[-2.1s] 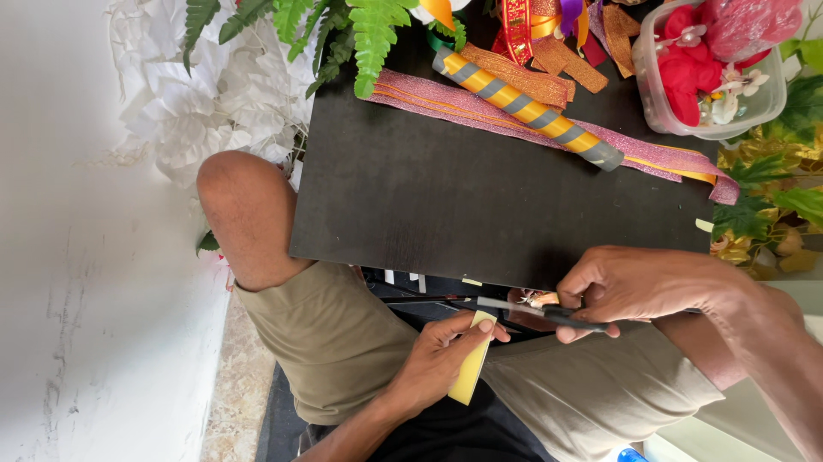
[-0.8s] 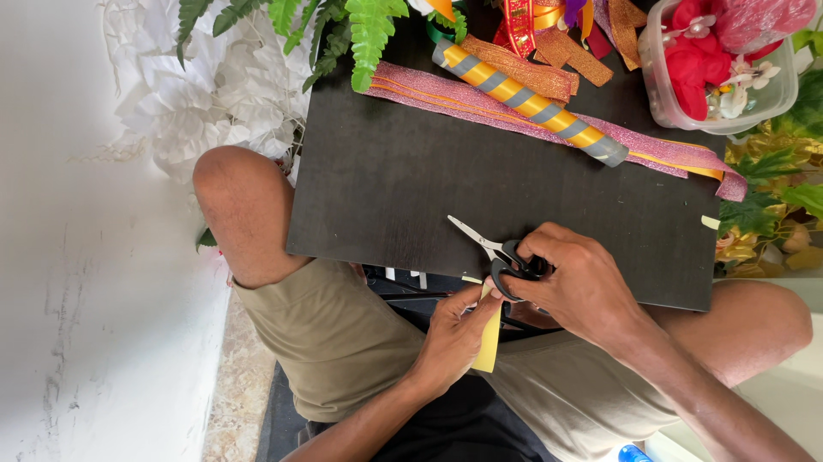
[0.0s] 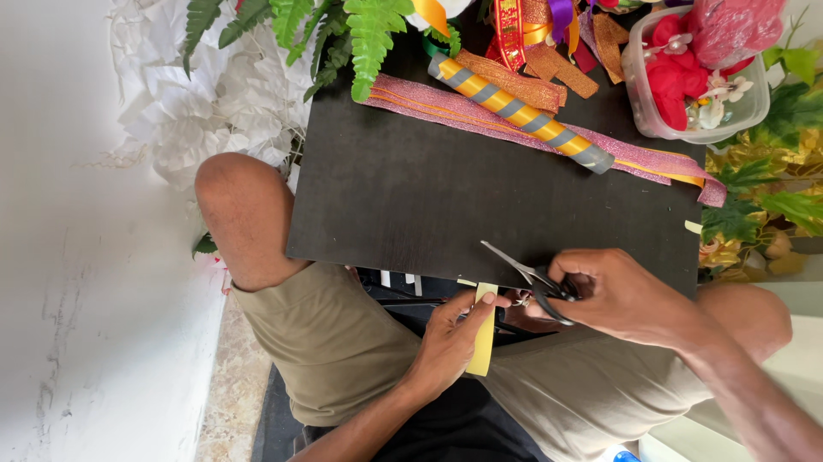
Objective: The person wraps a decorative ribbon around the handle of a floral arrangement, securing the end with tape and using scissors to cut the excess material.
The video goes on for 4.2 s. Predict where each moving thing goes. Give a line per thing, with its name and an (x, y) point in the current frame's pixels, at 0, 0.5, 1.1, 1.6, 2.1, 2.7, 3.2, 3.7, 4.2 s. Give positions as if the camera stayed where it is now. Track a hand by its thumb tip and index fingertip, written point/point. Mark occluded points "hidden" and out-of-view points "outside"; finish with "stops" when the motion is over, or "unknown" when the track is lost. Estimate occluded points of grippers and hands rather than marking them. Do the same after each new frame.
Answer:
black-handled scissors: (534, 277) (555, 314) (544, 307) (543, 307) (544, 305) (563, 320) (545, 259) (525, 258) (516, 263)
yellow tape roll: (480, 332) (479, 333) (480, 334) (480, 334) (480, 335) (483, 366) (509, 340) (504, 332) (504, 333)
left hand: (491, 293)/(512, 311) (491, 292)/(514, 313) (491, 293)/(513, 314) (492, 292)/(514, 312) (492, 293)/(515, 312) (503, 325)/(520, 343) (517, 299)/(541, 311) (515, 292)/(534, 307) (515, 294)/(525, 322)
right hand: (528, 304)/(566, 308) (552, 336)/(603, 340) (539, 325)/(574, 335) (536, 325)/(576, 329) (538, 324)/(576, 331) (568, 350)/(616, 319) (540, 280)/(573, 287) (535, 277)/(547, 271) (526, 285)/(536, 270)

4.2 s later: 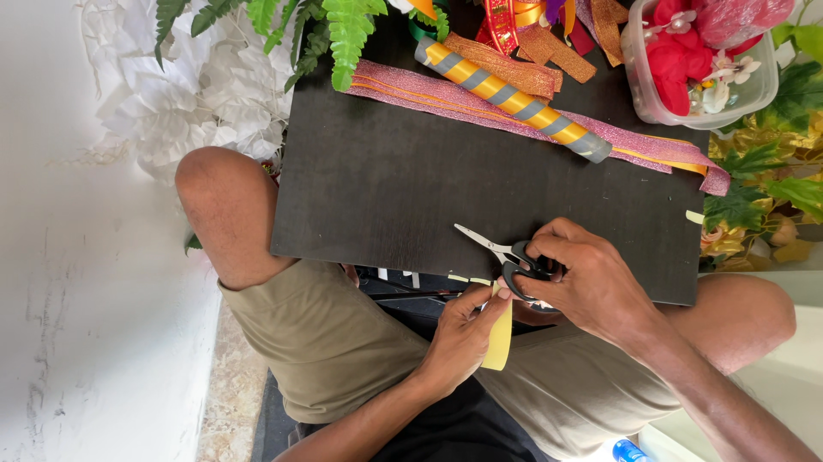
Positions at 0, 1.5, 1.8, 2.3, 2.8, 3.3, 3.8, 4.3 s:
black-handled scissors: (509, 257) (575, 311) (563, 306) (559, 303) (561, 303) (563, 303) (562, 305) (575, 313)
yellow tape roll: (496, 329) (496, 333) (497, 334) (496, 333) (497, 334) (497, 334) (490, 340) (490, 351)
left hand: (508, 289)/(518, 317) (506, 293)/(529, 310) (507, 293)/(528, 310) (507, 293)/(530, 309) (508, 292)/(529, 311) (508, 294)/(530, 312) (506, 298)/(524, 320) (510, 310)/(529, 332)
right hand: (520, 280)/(530, 264) (561, 332)/(613, 343) (557, 326)/(589, 342) (550, 324)/(598, 327) (551, 323)/(602, 321) (555, 328)/(598, 326) (554, 330)/(600, 326) (571, 340)/(620, 326)

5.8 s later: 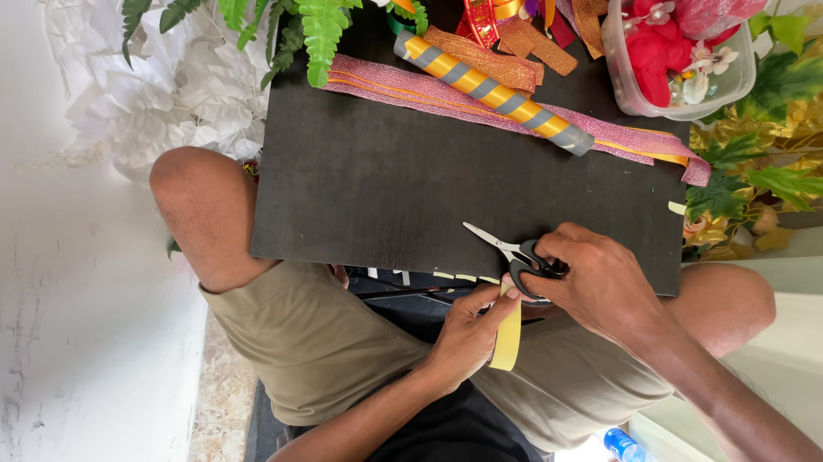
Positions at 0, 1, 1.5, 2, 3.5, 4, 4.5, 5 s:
black-handled scissors: (517, 254) (598, 310) (581, 306) (568, 302) (599, 306) (564, 256) (541, 257) (536, 255)
yellow tape roll: (505, 329) (508, 333) (507, 334) (506, 334) (515, 362) (534, 334) stops
left hand: (517, 291)/(531, 304) (518, 295)/(539, 311) (518, 295)/(539, 312) (518, 296)/(541, 310) (537, 324)/(553, 346) (546, 296)/(561, 306) (543, 292)/(557, 306) (542, 297)/(551, 306)
right hand: (527, 278)/(548, 269) (589, 336)/(651, 322) (566, 328)/(626, 334) (559, 326)/(611, 334) (595, 333)/(654, 304) (573, 273)/(596, 280) (548, 279)/(573, 272) (547, 276)/(572, 269)

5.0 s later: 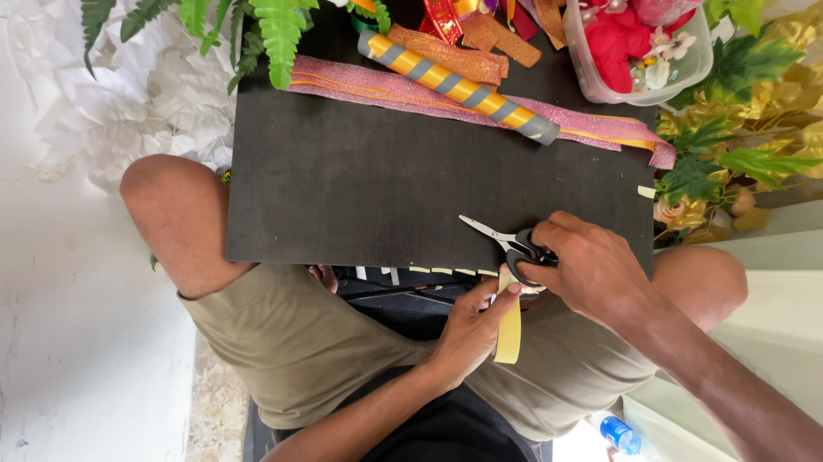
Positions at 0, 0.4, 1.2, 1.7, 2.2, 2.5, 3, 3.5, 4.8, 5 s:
black-handled scissors: (513, 245) (543, 244) (575, 292) (566, 288) (564, 285) (566, 285) (598, 288) (568, 246) (536, 246) (538, 246)
yellow tape roll: (508, 322) (510, 321) (507, 322) (508, 321) (507, 322) (507, 323) (513, 349) (533, 321) stops
left hand: (517, 286)/(528, 294) (517, 285)/(538, 290) (514, 280)/(538, 295) (514, 280)/(537, 295) (514, 280)/(537, 294) (515, 281)/(537, 295) (530, 309)/(549, 330) (541, 283)/(560, 292) (548, 293)/(550, 295) (542, 289)/(548, 290)
right hand: (525, 266)/(549, 257) (536, 271)/(585, 264) (564, 314)/(624, 307) (556, 310)/(612, 307) (558, 308)/(611, 300) (561, 310)/(611, 299) (591, 312)/(644, 295) (561, 268)/(601, 273) (545, 267)/(565, 255) (544, 267)/(564, 250)

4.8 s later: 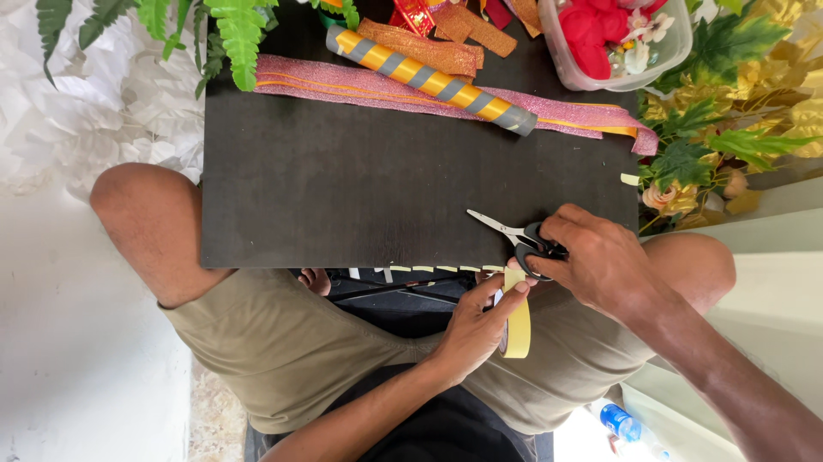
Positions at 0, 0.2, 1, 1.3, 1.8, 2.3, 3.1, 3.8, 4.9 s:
black-handled scissors: (522, 239) (524, 240) (602, 292) (590, 291) (576, 282) (572, 280) (572, 278) (592, 296) (563, 220)
yellow tape roll: (516, 318) (518, 320) (517, 319) (517, 318) (514, 318) (514, 318) (513, 319) (518, 351) (298, 179)
left hand: (532, 287)/(536, 288) (526, 283)/(534, 284) (521, 281)/(540, 290) (521, 278)/(542, 290) (520, 279)/(542, 289) (520, 279)/(542, 289) (521, 279)/(542, 289) (534, 310)/(554, 323) (344, 187)/(316, 135)
right hand: (531, 260)/(551, 247) (530, 260)/(550, 242) (588, 313)/(654, 292) (576, 311)/(639, 288) (569, 305)/(622, 304) (565, 301)/(616, 295) (566, 301)/(617, 292) (596, 326)/(634, 307) (577, 243)/(604, 230)

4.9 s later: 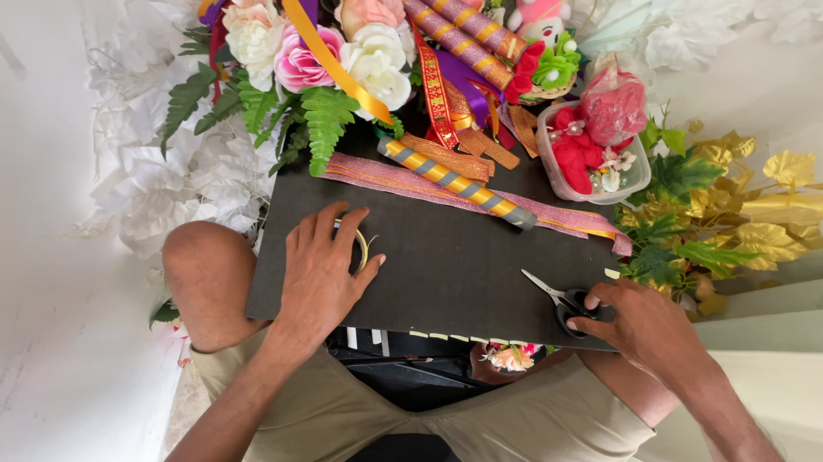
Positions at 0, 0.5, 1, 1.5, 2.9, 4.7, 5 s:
yellow tape roll: (345, 248) (325, 249) stops
gray and gold striped tube: (457, 182) (457, 182) (450, 184) (372, 300) (356, 312) (428, 187) (485, 256)
pink glitter ribbon: (476, 201) (476, 201) (476, 201) (476, 201) (489, 195) (516, 248) (527, 298)
left hand: (377, 258)/(362, 214) (390, 259)/(380, 246) (448, 267)/(447, 265) (335, 238)/(362, 237) (370, 247)/(392, 270) (506, 165)/(471, 196) (569, 249)/(549, 259)
right hand: (571, 324)/(593, 314) (486, 209)/(496, 175) (477, 208)/(489, 194) (410, 290)/(415, 276) (389, 165)/(386, 159) (766, 417)/(735, 353) (575, 331)/(566, 262)

